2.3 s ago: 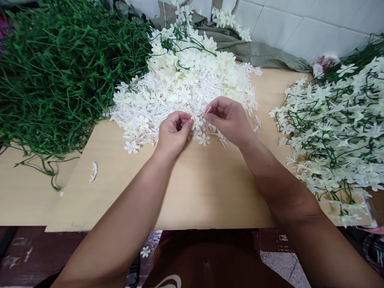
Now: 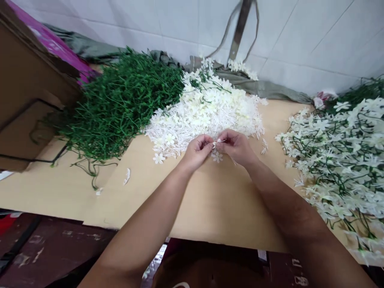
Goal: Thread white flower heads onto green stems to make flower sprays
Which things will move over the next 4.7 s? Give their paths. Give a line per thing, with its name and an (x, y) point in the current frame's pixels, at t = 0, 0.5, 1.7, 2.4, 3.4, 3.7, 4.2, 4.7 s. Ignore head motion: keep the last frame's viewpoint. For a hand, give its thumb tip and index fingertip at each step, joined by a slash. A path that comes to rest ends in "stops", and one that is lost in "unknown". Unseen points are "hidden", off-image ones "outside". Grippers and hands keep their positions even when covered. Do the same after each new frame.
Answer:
white flower head: (215, 145) hidden hidden (216, 175) (222, 145) (220, 148) (222, 149) (222, 151)
forked green stem: hidden hidden (217, 141) (208, 157) (211, 165) stops
left hand: (218, 144)/(213, 145) (211, 148)/(210, 147) (214, 137)/(217, 139) (219, 140)/(214, 148) (224, 145)/(216, 155) (225, 146)/(215, 156) (227, 145)/(214, 158) (229, 148)/(213, 161)
right hand: (212, 147)/(221, 143) (168, 117)/(164, 118) (223, 157)/(221, 163) (220, 174)/(221, 176) (223, 147)/(226, 146) (220, 151)/(225, 148) (220, 152)/(224, 150) (220, 156)/(223, 152)

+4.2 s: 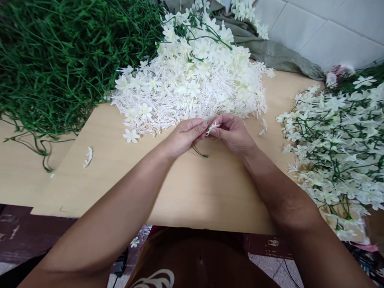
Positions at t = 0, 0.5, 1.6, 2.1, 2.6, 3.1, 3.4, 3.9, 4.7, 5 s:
white flower head: (212, 128) (212, 130) (217, 138) (202, 172) (214, 171) stops
white flower head: hidden hidden hidden hidden (213, 132) (211, 128) (211, 126) (209, 126) (201, 132) (188, 136)
forked green stem: (197, 149) (196, 151) (202, 133) (194, 149) (189, 158) stops
left hand: (217, 121)/(201, 139) (220, 126)/(199, 142) (212, 116)/(206, 132) (209, 143)/(210, 134) (208, 135)/(202, 141) (209, 133)/(214, 127) (213, 133)/(216, 122) (216, 130)/(214, 125) (198, 132)/(196, 131) (185, 136)/(184, 130)
right hand: (209, 132)/(215, 129) (208, 137)/(213, 131) (224, 127)/(222, 137) (224, 153)/(216, 151) (225, 133)/(221, 134) (216, 130)/(218, 131) (212, 130)/(220, 129) (214, 129)/(219, 129) (204, 127)/(215, 124) (200, 136)/(205, 136)

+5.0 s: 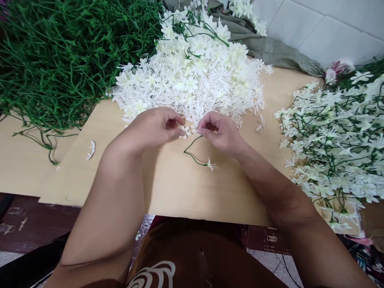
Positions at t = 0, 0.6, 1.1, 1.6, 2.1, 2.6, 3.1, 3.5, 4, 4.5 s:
white flower head: (211, 164) (211, 164) (211, 164) (211, 164) (211, 164) (211, 164) (194, 162) (201, 159) (196, 159) (194, 159)
white flower head: (186, 131) (196, 128) (198, 125) (197, 124) (203, 119) (206, 121) (206, 123) (210, 121) (209, 122) (206, 124)
left hand: (183, 131)/(183, 125) (194, 128)/(191, 129) (196, 126)/(191, 128) (198, 125)/(192, 125) (200, 128)/(197, 125) (188, 118)/(190, 120) (195, 133)/(199, 135) (203, 126)/(205, 125) (202, 124)/(204, 126) (202, 125)/(202, 127)
right hand: (197, 131)/(201, 131) (197, 126)/(201, 128) (202, 122)/(204, 126) (200, 123)/(203, 125) (198, 121)/(207, 121) (202, 119)/(211, 119) (205, 126)/(213, 123) (210, 122)/(211, 116) (210, 123)/(215, 120) (202, 130)/(209, 122)

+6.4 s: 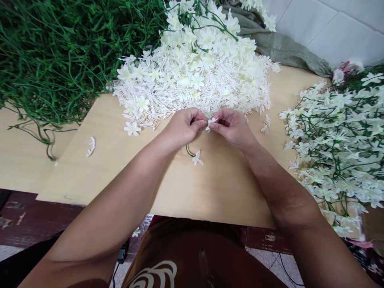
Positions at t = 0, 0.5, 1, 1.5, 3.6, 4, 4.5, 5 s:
left hand: (205, 125)/(204, 126) (203, 129)/(204, 129) (207, 128)/(205, 130) (209, 124)/(203, 134) (211, 125)/(212, 131) (211, 126)/(212, 132) (209, 121)/(208, 128) (202, 113)/(205, 119)
right hand: (203, 129)/(214, 124) (202, 134)/(214, 126) (206, 133)/(215, 125) (208, 137)/(216, 126) (325, 107)/(324, 97) (228, 120)/(239, 111) (211, 115)/(220, 105) (210, 133)/(215, 126)

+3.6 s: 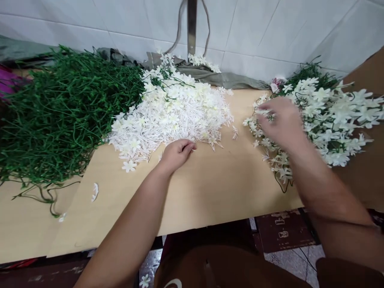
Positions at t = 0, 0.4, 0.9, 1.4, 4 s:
left hand: (193, 145)/(196, 150) (193, 146)/(196, 150) (190, 143)/(191, 149) (184, 138)/(187, 142) (198, 147)/(198, 150)
right hand: (260, 114)/(258, 107) (206, 138)/(213, 128) (192, 138)/(197, 129) (195, 152)/(198, 145) (149, 129)/(138, 132)

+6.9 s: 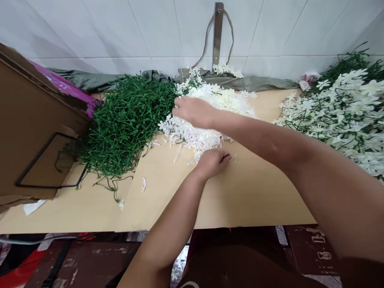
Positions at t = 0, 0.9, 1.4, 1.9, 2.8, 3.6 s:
left hand: (228, 156)/(228, 163) (179, 121)/(185, 126) (230, 161)/(229, 165) (240, 163)/(237, 168) (257, 173)/(249, 176) (257, 179)/(250, 182)
right hand: (188, 111)/(178, 114) (200, 163)/(214, 140) unknown

